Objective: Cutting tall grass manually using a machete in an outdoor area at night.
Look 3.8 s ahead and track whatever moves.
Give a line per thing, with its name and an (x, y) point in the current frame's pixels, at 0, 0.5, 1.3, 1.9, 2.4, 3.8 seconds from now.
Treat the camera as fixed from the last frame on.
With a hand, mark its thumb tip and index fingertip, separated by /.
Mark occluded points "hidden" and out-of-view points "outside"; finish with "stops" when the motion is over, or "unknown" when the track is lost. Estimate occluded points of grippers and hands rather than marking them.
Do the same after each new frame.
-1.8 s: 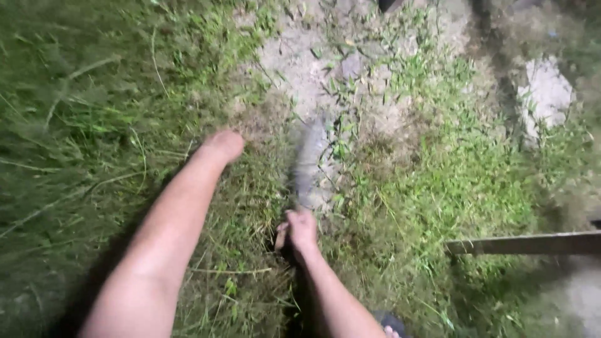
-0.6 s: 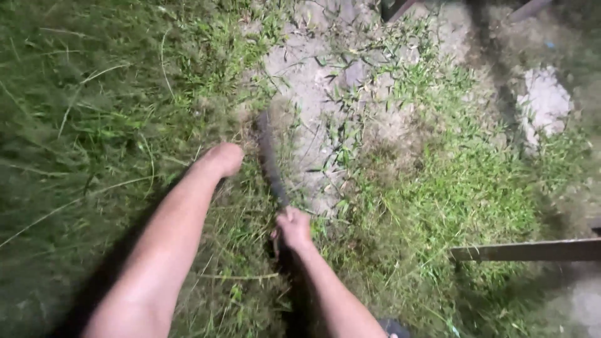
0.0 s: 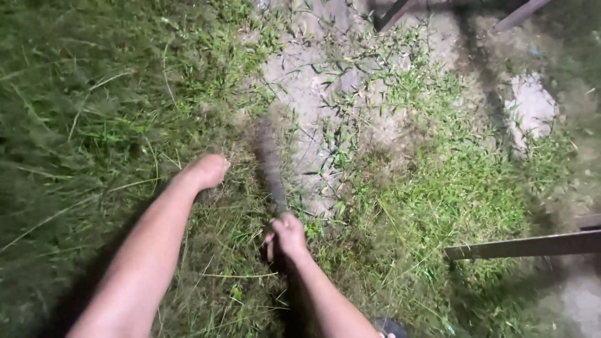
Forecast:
machete: (272, 172) (307, 164) (327, 194) (281, 206) (299, 185) (171, 288)
left hand: (219, 173)/(216, 177) (261, 189)/(235, 187) (249, 201)/(245, 205) (222, 170)/(223, 187) (239, 208)/(199, 184) (152, 206)/(153, 210)
right hand: (269, 227)/(277, 230) (304, 219)/(307, 218) (303, 240)/(306, 244) (282, 261)/(283, 267) (301, 238)/(298, 239) (221, 312)/(223, 317)

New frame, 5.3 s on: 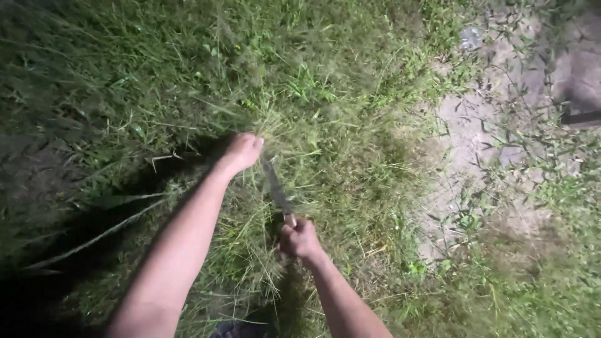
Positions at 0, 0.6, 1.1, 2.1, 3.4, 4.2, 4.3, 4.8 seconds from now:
machete: (276, 188) (253, 205) (415, 182) (272, 170) (309, 160) (355, 159) (318, 183) (258, 206)
bunch of long grass: hidden hidden hidden (276, 91) (237, 124) (249, 160) (247, 164) (219, 159)
left hand: (262, 148)/(258, 158) (257, 126)/(255, 144) (338, 131)/(325, 77) (281, 94)/(271, 106) (240, 131)/(240, 149) (245, 176)/(241, 177) (241, 183)/(242, 183) (220, 171)/(222, 183)
right hand: (280, 223)/(284, 228) (282, 224)/(281, 232) (387, 226)/(388, 231) (271, 207)/(272, 210) (301, 207)/(299, 209) (338, 207)/(337, 215) (315, 228)/(316, 236) (278, 249)/(280, 250)

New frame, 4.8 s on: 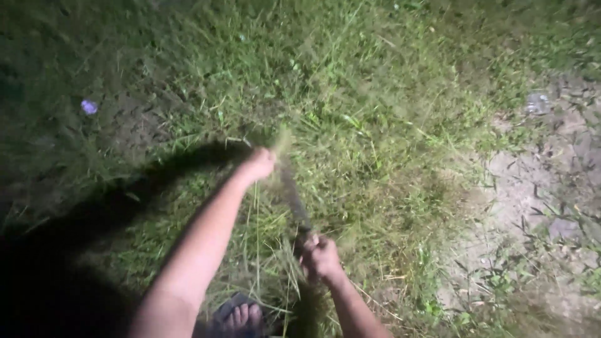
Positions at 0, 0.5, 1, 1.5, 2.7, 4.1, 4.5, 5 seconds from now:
machete: (295, 202) (360, 188) (297, 185) (404, 177) (325, 164) (427, 197) (361, 180) (367, 180)
bunch of long grass: (276, 150) (244, 135) (258, 111) (283, 87) hidden hidden hidden hidden
left hand: (274, 161)/(273, 172) (243, 142)/(244, 156) (262, 121)/(259, 129) (290, 133)/(297, 117) (252, 156)/(245, 160) (319, 178)/(313, 147) (310, 182)/(301, 164) (299, 184)/(288, 170)
right hand: (302, 245)/(303, 247) (350, 236)/(345, 237) (311, 236)/(311, 241) (390, 223)/(384, 225) (299, 205)/(302, 205) (405, 234)/(406, 234) (364, 228)/(364, 231) (390, 213)/(383, 216)

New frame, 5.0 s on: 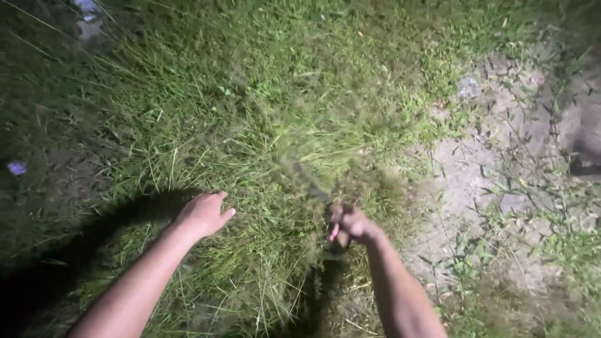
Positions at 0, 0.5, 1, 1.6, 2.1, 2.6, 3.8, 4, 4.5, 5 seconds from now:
machete: (315, 188) (332, 189) (476, 212) (421, 241) (396, 235) (334, 261) (279, 270) (334, 230) (436, 233) (378, 220)
left hand: (235, 208)/(225, 195) (245, 211)/(237, 196) (370, 233)/(360, 176) (364, 198)/(365, 195) (353, 196)/(340, 191) (297, 230)/(294, 229) (293, 187)/(286, 202) (300, 168)/(292, 139) (347, 196)/(332, 155) (327, 185)/(323, 185)
right hand: (341, 216)/(336, 221) (351, 205)/(354, 207) (441, 251)/(445, 255) (382, 278)/(386, 281) (379, 287)/(377, 284) (350, 300)/(354, 312) (300, 301)/(300, 306) (332, 285)/(330, 287) (399, 268)/(404, 271) (357, 257)/(360, 260)

